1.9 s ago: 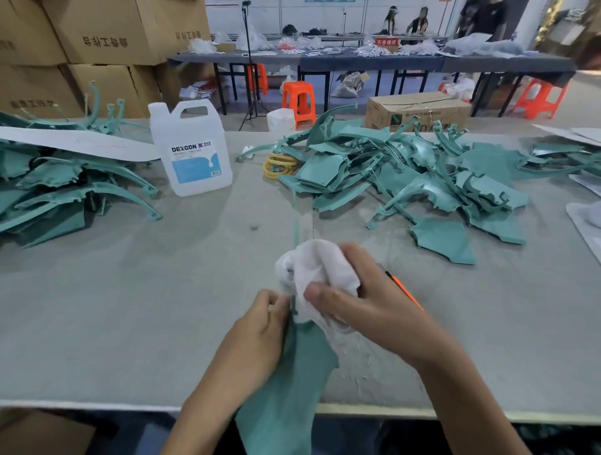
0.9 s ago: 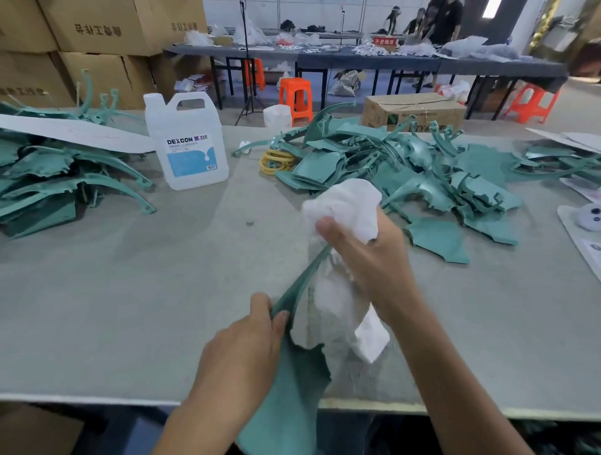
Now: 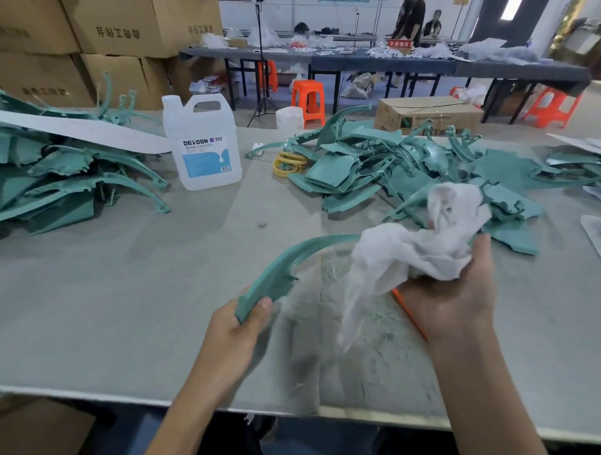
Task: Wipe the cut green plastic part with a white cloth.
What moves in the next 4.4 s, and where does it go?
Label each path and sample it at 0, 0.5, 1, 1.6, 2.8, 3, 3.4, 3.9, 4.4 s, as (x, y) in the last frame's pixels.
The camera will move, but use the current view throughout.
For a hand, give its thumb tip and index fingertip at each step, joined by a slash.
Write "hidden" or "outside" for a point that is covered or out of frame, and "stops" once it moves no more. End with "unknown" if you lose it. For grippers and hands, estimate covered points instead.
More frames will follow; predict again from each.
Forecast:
green plastic part with curved arm: (274, 277) (274, 309) (293, 297) (285, 279) (270, 275) (269, 272) (275, 290) (257, 267) (240, 280)
white cloth: (418, 246) (280, 272) (300, 258) (327, 227) (389, 271) (385, 257) (309, 240) (254, 293) (261, 265)
left hand: (266, 298)/(278, 299) (279, 311)/(292, 313) (284, 314)/(297, 285) (275, 305)/(283, 294) (258, 319)/(258, 313) (258, 315)/(257, 293) (242, 331)/(265, 272) (241, 314)/(275, 297) (264, 265)/(295, 272)
right hand: (468, 220)/(426, 204) (302, 240)/(279, 242) (309, 241)/(312, 259) (333, 221)/(327, 219) (398, 230)/(394, 237) (402, 210)/(378, 193) (319, 234)/(308, 230) (275, 279)/(262, 262) (281, 239)/(273, 225)

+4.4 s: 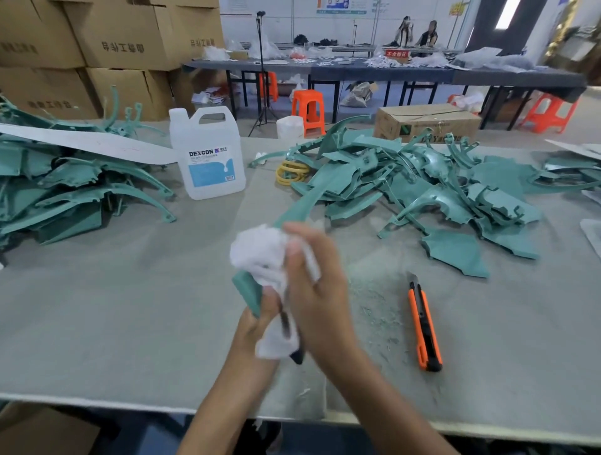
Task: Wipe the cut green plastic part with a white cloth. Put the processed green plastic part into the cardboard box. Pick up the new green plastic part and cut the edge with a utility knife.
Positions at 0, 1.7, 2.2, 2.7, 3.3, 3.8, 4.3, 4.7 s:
green plastic part with curved arm: (250, 286) hidden outside hidden hidden hidden hidden hidden
white cloth: (268, 272) hidden hidden (523, 319) stops
orange utility knife: (424, 324) (424, 324) (424, 324) (424, 324) (432, 308) (456, 321) stops
green plastic part with curved arm: (443, 200) (443, 200) (443, 200) (443, 200) (443, 200) (443, 200) (442, 196) (404, 145)

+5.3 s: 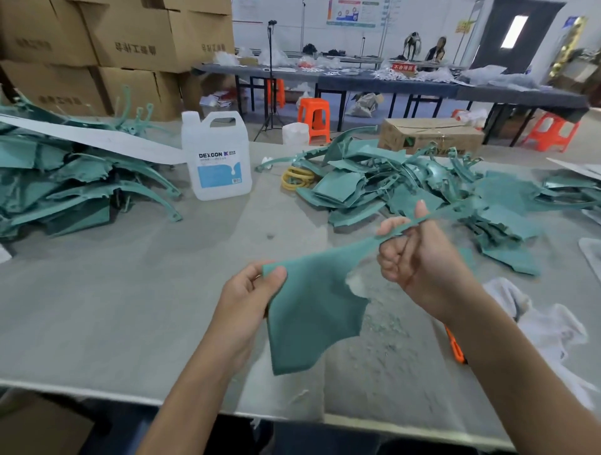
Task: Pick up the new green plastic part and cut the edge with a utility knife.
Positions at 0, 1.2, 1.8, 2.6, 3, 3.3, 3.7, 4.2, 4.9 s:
orange utility knife: (454, 344) (404, 327) (366, 327) (364, 319) (364, 321) (366, 317) (371, 327) stops
green plastic part with curved arm: (317, 296) (317, 312) (314, 312) (317, 315) stops
left hand: (285, 268)/(288, 271) (338, 345)/(314, 299) (336, 346)/(301, 288) (339, 346)/(304, 304) (338, 345)/(303, 299) (342, 343)/(305, 304) (337, 349)/(305, 296) (338, 351)/(309, 296) (339, 351)/(310, 294)
right hand: (414, 201)/(380, 232) (406, 353)/(400, 324) (368, 333)/(372, 323) (366, 324)/(371, 318) (366, 327)/(369, 319) (370, 325)/(372, 319) (377, 332)/(375, 325) (374, 333)/(370, 326) (374, 329)/(370, 325)

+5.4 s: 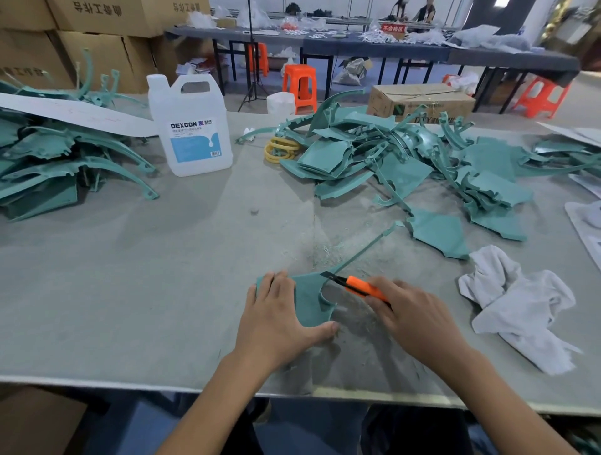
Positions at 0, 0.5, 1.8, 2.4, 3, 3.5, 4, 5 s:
orange utility knife: (362, 287) (398, 254) (393, 244) (370, 292) (359, 294) (360, 290) (357, 288) (349, 299)
green plastic part with curved arm: (309, 296) (313, 294) (314, 296) (300, 281) (299, 280) (300, 278) (300, 278) (298, 274)
left hand: (335, 326)/(295, 286) (342, 320)/(297, 283) (345, 321)/(297, 284) (311, 314)/(292, 266) (303, 304)/(290, 266) (303, 301)/(289, 264) (302, 301)/(288, 263) (301, 293)/(288, 258)
right hand: (366, 296)/(368, 290) (402, 263)/(411, 263) (400, 245)/(398, 251) (373, 305)/(364, 286) (365, 306)/(359, 290) (366, 299)/(360, 287) (364, 296)/(358, 283) (357, 310)/(350, 294)

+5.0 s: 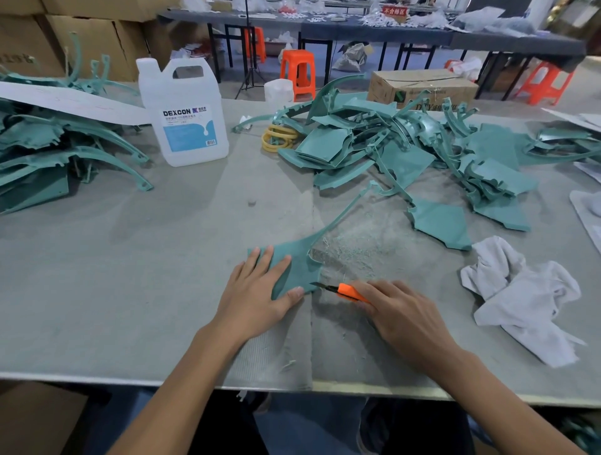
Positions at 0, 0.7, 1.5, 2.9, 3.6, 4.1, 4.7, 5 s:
orange utility knife: (349, 292) (362, 274) (385, 280) (347, 271) (349, 261) (387, 251) (312, 275) (347, 262)
green plastic part with curved arm: (297, 266) (294, 276) (282, 254) (306, 272) (309, 272) (313, 266) (298, 264) (304, 266)
left hand: (300, 286)/(287, 251) (307, 316)/(284, 260) (254, 261)/(259, 253) (292, 263)/(292, 269) (293, 265)/(292, 274) (294, 276)/(294, 286) (288, 281)/(286, 299) (290, 283)/(286, 300)
right hand: (358, 303)/(350, 287) (368, 288)/(362, 265) (387, 299)/(379, 268) (353, 285)/(347, 242) (358, 268)/(341, 231) (390, 263)/(384, 221) (317, 297)/(313, 263) (352, 283)/(348, 253)

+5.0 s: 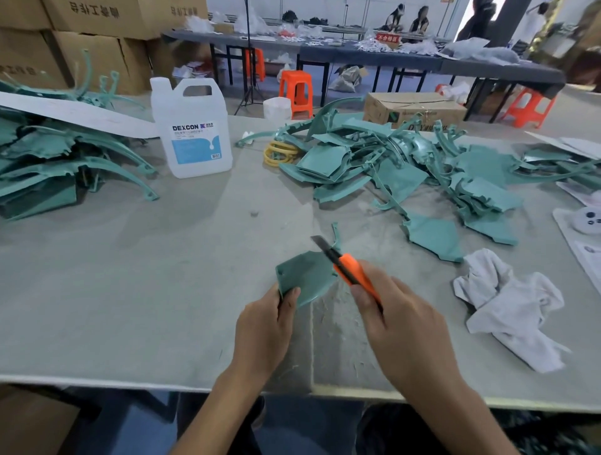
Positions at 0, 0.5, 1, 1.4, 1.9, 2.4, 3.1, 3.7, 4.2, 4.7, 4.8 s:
orange utility knife: (349, 268) (354, 262) (390, 259) (412, 263) (303, 311) (354, 313) (311, 261) (296, 275) (300, 267) (300, 231) (318, 241)
green plastic part with curved arm: (307, 274) (307, 273) (302, 265) (287, 224) (292, 161) (278, 255) (278, 263) (267, 264) stops
left hand: (293, 289)/(289, 306) (292, 289)/(286, 310) (291, 278)/(289, 300) (258, 217)/(262, 199) (305, 196)/(304, 165) (268, 255)/(263, 251) (271, 258)/(268, 260) (262, 258)/(261, 262) stops
right hand: (354, 288)/(350, 261) (357, 276)/(354, 248) (390, 271)/(386, 263) (387, 263)/(397, 252) (280, 277)/(268, 286) (348, 309)/(350, 296) (309, 270)/(311, 241) (297, 283)/(299, 278) (303, 277)/(301, 267) (302, 240)/(301, 209) (313, 248)/(314, 220)

